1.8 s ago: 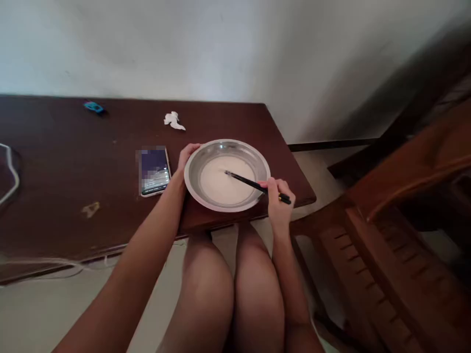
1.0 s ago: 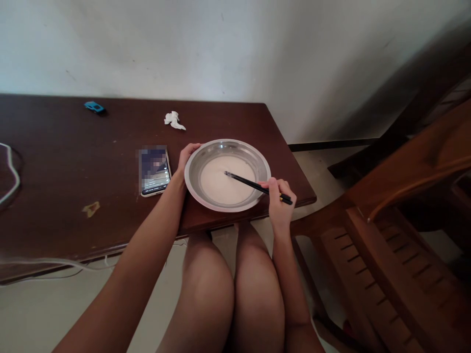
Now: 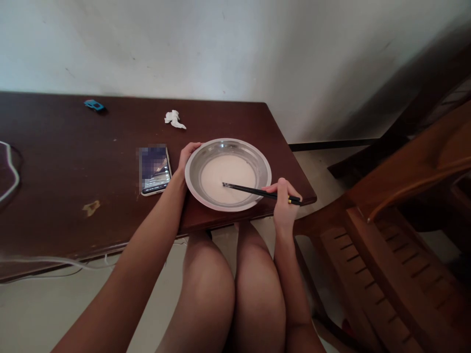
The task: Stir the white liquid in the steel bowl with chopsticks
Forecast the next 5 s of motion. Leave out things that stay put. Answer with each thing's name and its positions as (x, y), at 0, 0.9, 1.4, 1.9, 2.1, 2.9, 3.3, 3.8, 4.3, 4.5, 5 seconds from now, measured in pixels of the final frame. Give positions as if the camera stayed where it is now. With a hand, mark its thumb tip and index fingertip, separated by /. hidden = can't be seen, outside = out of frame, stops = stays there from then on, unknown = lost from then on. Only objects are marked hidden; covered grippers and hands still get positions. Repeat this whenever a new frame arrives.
pair of black chopsticks: (262, 193) (256, 192) (252, 188) (259, 185) (260, 193) (261, 193) (261, 192) (253, 187) (261, 187) (256, 191) (253, 186)
right hand: (281, 178)/(266, 193) (274, 179)/(261, 193) (266, 179)/(256, 190) (273, 178)/(262, 189) (280, 179)/(264, 193) (281, 177)/(265, 192) (282, 178)/(266, 193) (268, 178)/(259, 190) (276, 177)/(264, 188) (273, 177)/(261, 191) (266, 178)/(257, 189)

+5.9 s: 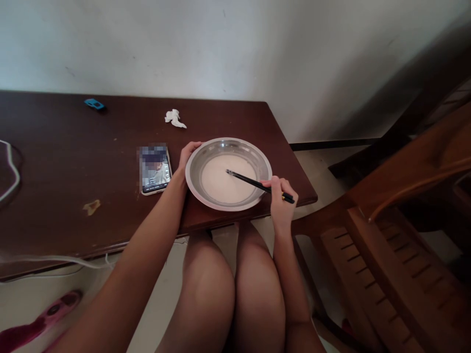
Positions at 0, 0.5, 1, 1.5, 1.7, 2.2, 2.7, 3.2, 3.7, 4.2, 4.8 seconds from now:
right hand: (274, 177)/(262, 188) (286, 178)/(268, 191) (276, 177)/(262, 191) (267, 178)/(258, 188) (288, 178)/(270, 192) (281, 177)/(266, 192) (268, 178)/(258, 188) (274, 178)/(263, 188) (288, 178)/(270, 192) (275, 178)/(263, 192) (284, 177)/(269, 189)

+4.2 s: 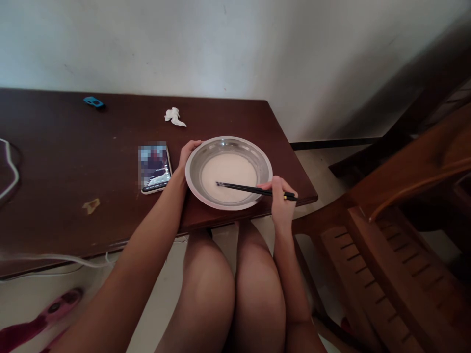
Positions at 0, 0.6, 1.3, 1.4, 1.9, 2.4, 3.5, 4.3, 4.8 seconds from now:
pair of black chopsticks: (257, 190) (267, 188) (259, 184) (267, 188) (261, 191) (254, 186) (256, 187) (253, 187) (262, 185)
right hand: (276, 177)/(263, 191) (284, 176)/(270, 188) (273, 177)/(263, 187) (286, 176)/(270, 189) (282, 177)/(266, 192) (270, 177)/(260, 188) (273, 178)/(260, 190) (269, 178)/(259, 190) (278, 176)/(265, 187)

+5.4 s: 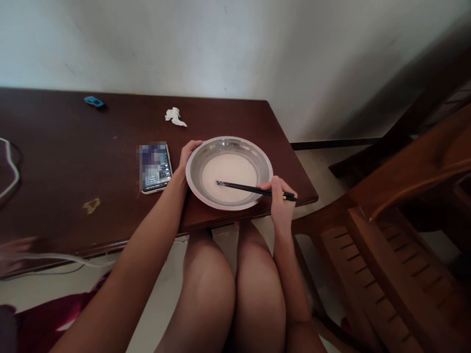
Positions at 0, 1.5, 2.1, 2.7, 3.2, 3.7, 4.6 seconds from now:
right hand: (275, 177)/(261, 190) (285, 177)/(267, 190) (273, 176)/(262, 186) (282, 176)/(266, 189) (269, 177)/(260, 187) (280, 176)/(266, 187) (283, 177)/(267, 190)

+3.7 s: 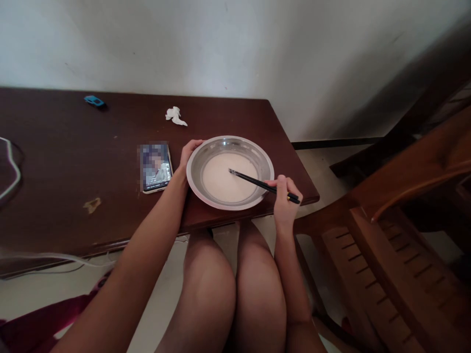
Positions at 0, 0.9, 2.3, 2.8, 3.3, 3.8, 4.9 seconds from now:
pair of black chopsticks: (264, 185) (264, 191) (262, 185) (266, 191) (255, 189) stops
right hand: (281, 175)/(267, 187) (285, 176)/(267, 190) (278, 176)/(264, 187) (288, 177)/(268, 190) (274, 177)/(260, 189) (270, 177)/(259, 188) (270, 177)/(258, 188)

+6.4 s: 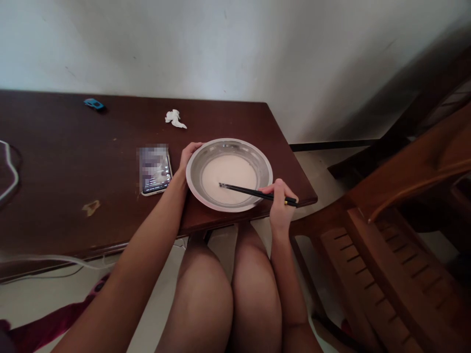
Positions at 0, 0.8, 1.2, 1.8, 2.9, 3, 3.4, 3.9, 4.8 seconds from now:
right hand: (278, 180)/(261, 193) (276, 180)/(260, 193) (276, 179)/(261, 192) (280, 179)/(265, 190) (267, 180)/(257, 190) (277, 180)/(264, 189) (276, 180)/(263, 190) (285, 180)/(267, 193) (276, 179)/(261, 192)

